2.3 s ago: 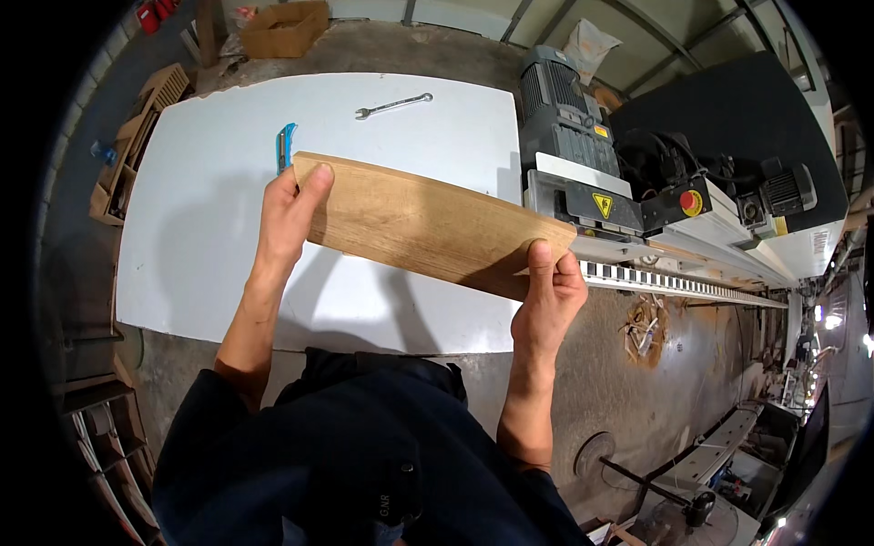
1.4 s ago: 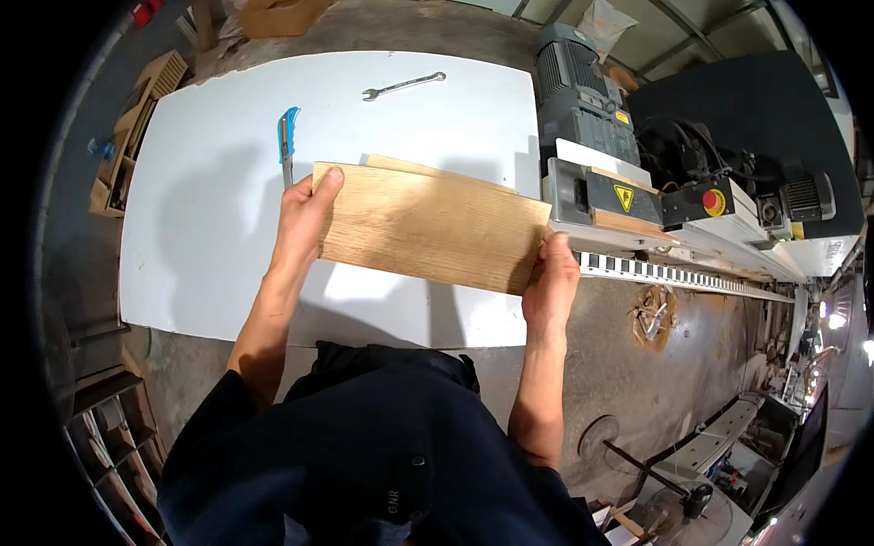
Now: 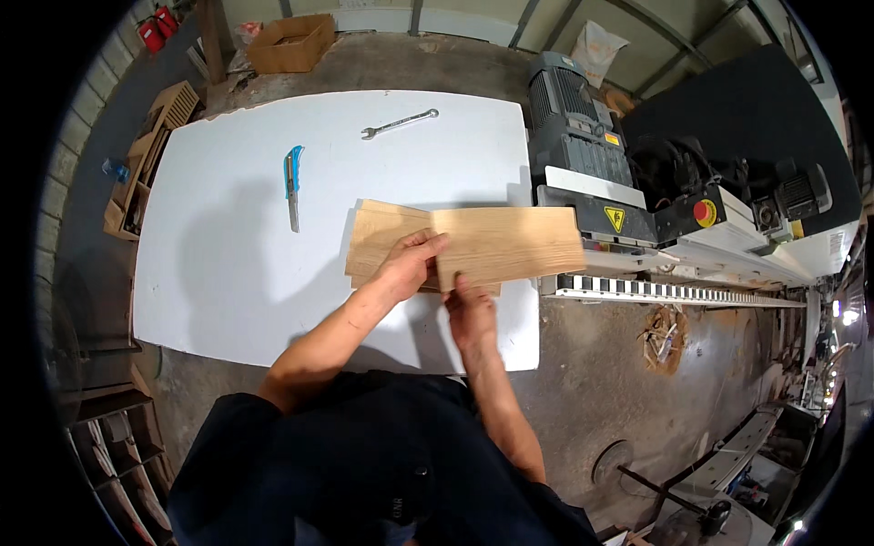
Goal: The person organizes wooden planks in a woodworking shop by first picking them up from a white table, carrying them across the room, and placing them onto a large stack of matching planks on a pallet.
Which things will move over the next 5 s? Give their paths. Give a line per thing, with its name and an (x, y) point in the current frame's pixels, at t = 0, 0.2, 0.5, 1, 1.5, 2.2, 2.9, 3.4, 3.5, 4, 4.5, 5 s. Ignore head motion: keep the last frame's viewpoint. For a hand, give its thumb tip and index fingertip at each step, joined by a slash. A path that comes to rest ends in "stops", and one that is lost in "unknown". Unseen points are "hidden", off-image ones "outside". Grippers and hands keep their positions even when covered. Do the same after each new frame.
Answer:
light wooden plank: (507, 246) (479, 257) (461, 260) (461, 280) (478, 288) (491, 278) (488, 272) (455, 259) (448, 258) (419, 267) (435, 254) (437, 256)
light wooden plank: hidden hidden hidden hidden hidden hidden hidden hidden hidden (590, 227) (590, 227) (576, 213)
left hand: (441, 240)/(447, 236) (412, 246)/(418, 239) (363, 238)/(379, 228) (355, 245)/(371, 230) (366, 241)/(382, 222) (401, 245)/(405, 237) (385, 255)/(376, 250) (366, 239)/(364, 242) (355, 214)/(370, 240) (321, 207)/(360, 238) (373, 216)/(370, 223) (376, 228)/(356, 206)
right hand: (467, 274)/(462, 273) (442, 305)/(437, 309) (562, 275)/(579, 265) (583, 282)/(577, 275) (628, 304)/(610, 299) (646, 317)/(620, 312) (637, 320)/(624, 292) (609, 282)/(591, 261) (588, 261)/(568, 267) (550, 244)/(535, 266) (503, 245)/(508, 241) (544, 230)/(530, 232)

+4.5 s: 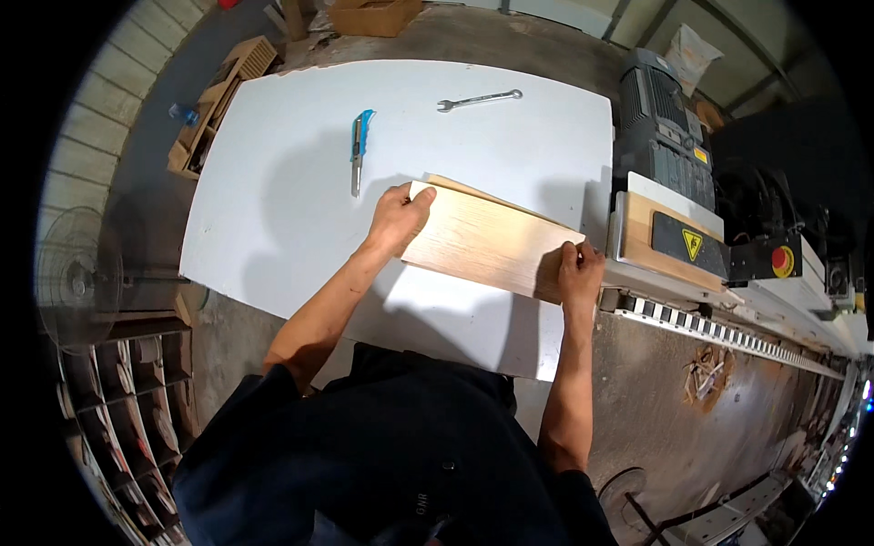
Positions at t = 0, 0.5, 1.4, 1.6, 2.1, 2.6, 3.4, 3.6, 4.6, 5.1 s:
light wooden plank: (492, 244) (492, 249) (452, 292) (436, 310) stops
light wooden plank: (662, 243) (650, 236) (402, 360) (335, 390) (337, 417) (416, 407) (532, 420) (543, 430) (523, 408) (547, 302)
left hand: (433, 193)/(429, 200) (433, 207)/(416, 181) (408, 232)/(427, 215) (382, 227)/(398, 207) (363, 223)/(376, 203) (390, 211)/(402, 203) (465, 242)/(483, 229) (469, 266)/(482, 253) (457, 232)/(452, 240) (440, 247)/(480, 241)
right hand: (566, 247)/(573, 243) (613, 239)/(597, 238) (615, 297)/(643, 282) (612, 291)/(631, 275) (618, 299)/(648, 282) (626, 310)/(651, 299) (653, 406)/(682, 406) (643, 411)/(679, 414) (672, 405)/(661, 393) (681, 406)/(701, 363)

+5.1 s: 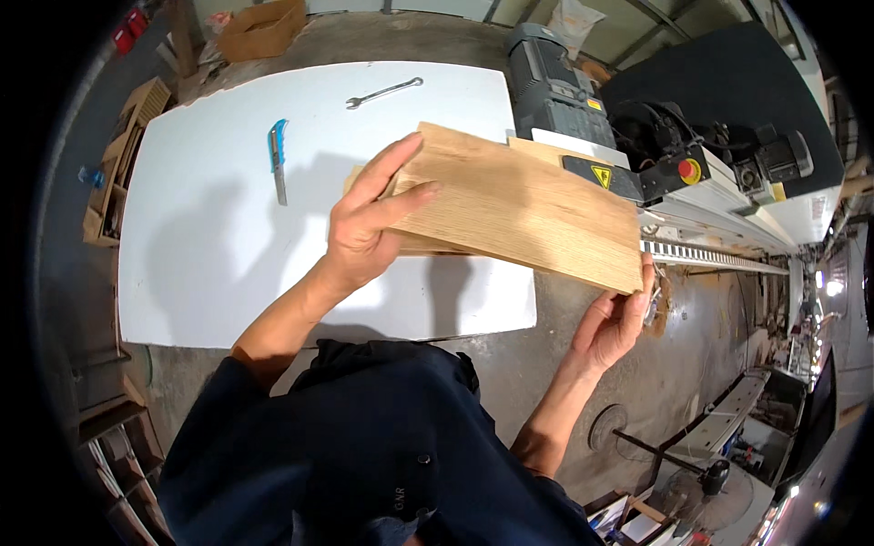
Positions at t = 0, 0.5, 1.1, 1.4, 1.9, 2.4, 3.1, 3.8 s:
light wooden plank: (516, 207) (512, 210) (422, 218) (429, 184) (429, 184) (429, 184) (429, 184) hidden
light wooden plank: (553, 156) (553, 156) (556, 171) (546, 184) (485, 222) (472, 238) (462, 244) (416, 216)
left hand: (395, 211)/(437, 188) (393, 212)/(423, 175) (353, 203)/(343, 190) (402, 214)/(393, 202) (398, 232)/(405, 219) (366, 236)/(377, 218) (362, 237)/(371, 217) (369, 198)/(358, 205)
right hand: (644, 292)/(645, 260) (644, 282)/(648, 250) (535, 193)/(525, 201) (526, 207)/(522, 211) (535, 257)/(555, 254) (584, 237)/(579, 232) (578, 226)/(560, 237) (480, 213)/(485, 227)

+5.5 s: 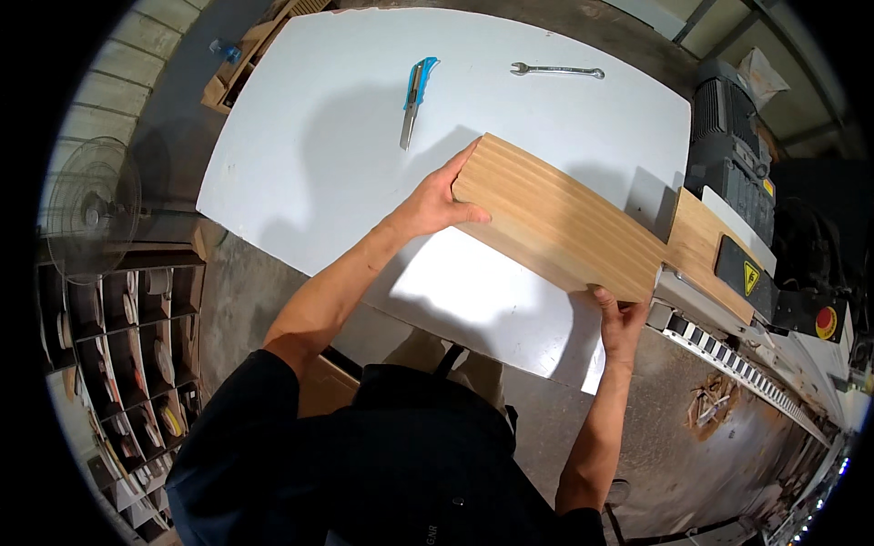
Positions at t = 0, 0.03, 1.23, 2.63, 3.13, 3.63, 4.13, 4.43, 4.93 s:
stack of light wooden planks: (560, 218) (560, 219) (544, 244) (541, 249) (532, 254) (494, 349) (331, 440) (261, 417) (239, 419)
left hand: (489, 221)/(483, 144) (488, 220)/(483, 144) (471, 246)/(464, 166) (459, 233)/(462, 170) (429, 233)/(446, 178) (410, 268)/(469, 227) (331, 402)/(379, 427) (275, 417)/(302, 441) (253, 440)/(266, 454)
right hand: (596, 291)/(635, 263) (596, 291)/(635, 264) (589, 311)/(615, 295) (584, 312)/(626, 285) (567, 324)/(629, 294) (477, 421)/(547, 429) (295, 435)/(319, 462) (235, 401)/(245, 412) (216, 390)/(220, 395)

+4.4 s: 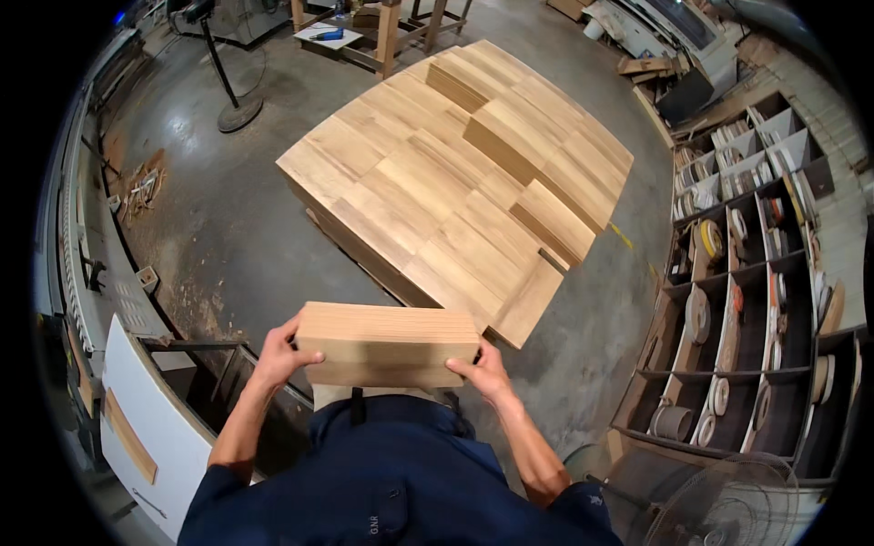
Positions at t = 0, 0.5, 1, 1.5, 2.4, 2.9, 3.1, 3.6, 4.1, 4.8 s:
stack of light wooden planks: (388, 344) (487, 312) (500, 297) (458, 202) (469, 173) (476, 162) (476, 168) (487, 165) stops
left hand: (323, 360)/(314, 312) (437, 298)/(443, 263) (455, 290)/(452, 260) (420, 185)/(420, 182) (439, 152)/(428, 153) (449, 136)/(437, 140) (454, 138)/(443, 144) (462, 142)/(453, 145) (462, 142)/(453, 144) (454, 145)/(448, 150)
right hand: (447, 363)/(456, 332) (522, 358)/(527, 345) (533, 336)/(532, 327) (493, 236)/(494, 235) (496, 200)/(493, 211) (497, 187)/(499, 203) (499, 203)/(493, 207) (509, 206)/(500, 211) (509, 207)/(499, 212) (508, 210)/(514, 215)

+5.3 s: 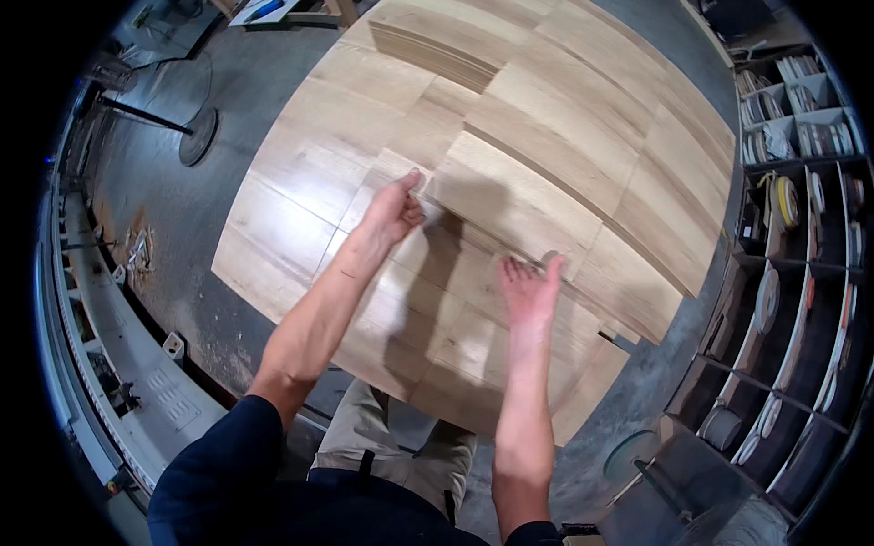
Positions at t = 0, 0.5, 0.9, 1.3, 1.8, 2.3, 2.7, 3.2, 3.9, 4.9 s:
left hand: (420, 170)/(424, 189) (423, 175)/(440, 197) (378, 252)/(395, 257) (271, 408)/(279, 405) (302, 510)/(310, 513) (250, 534)/(246, 541) (249, 534)/(243, 543) (262, 537)/outside (268, 534)/(264, 545) outside
right hand: (558, 255)/(523, 259) (579, 246)/(545, 243) (522, 278)/(499, 284) (455, 358)/(443, 362) (462, 397)/(456, 401) (343, 364)/(343, 381) (266, 397)/(273, 402) (181, 462)/(182, 458) (210, 506)/(202, 501) (206, 503)/(208, 504)

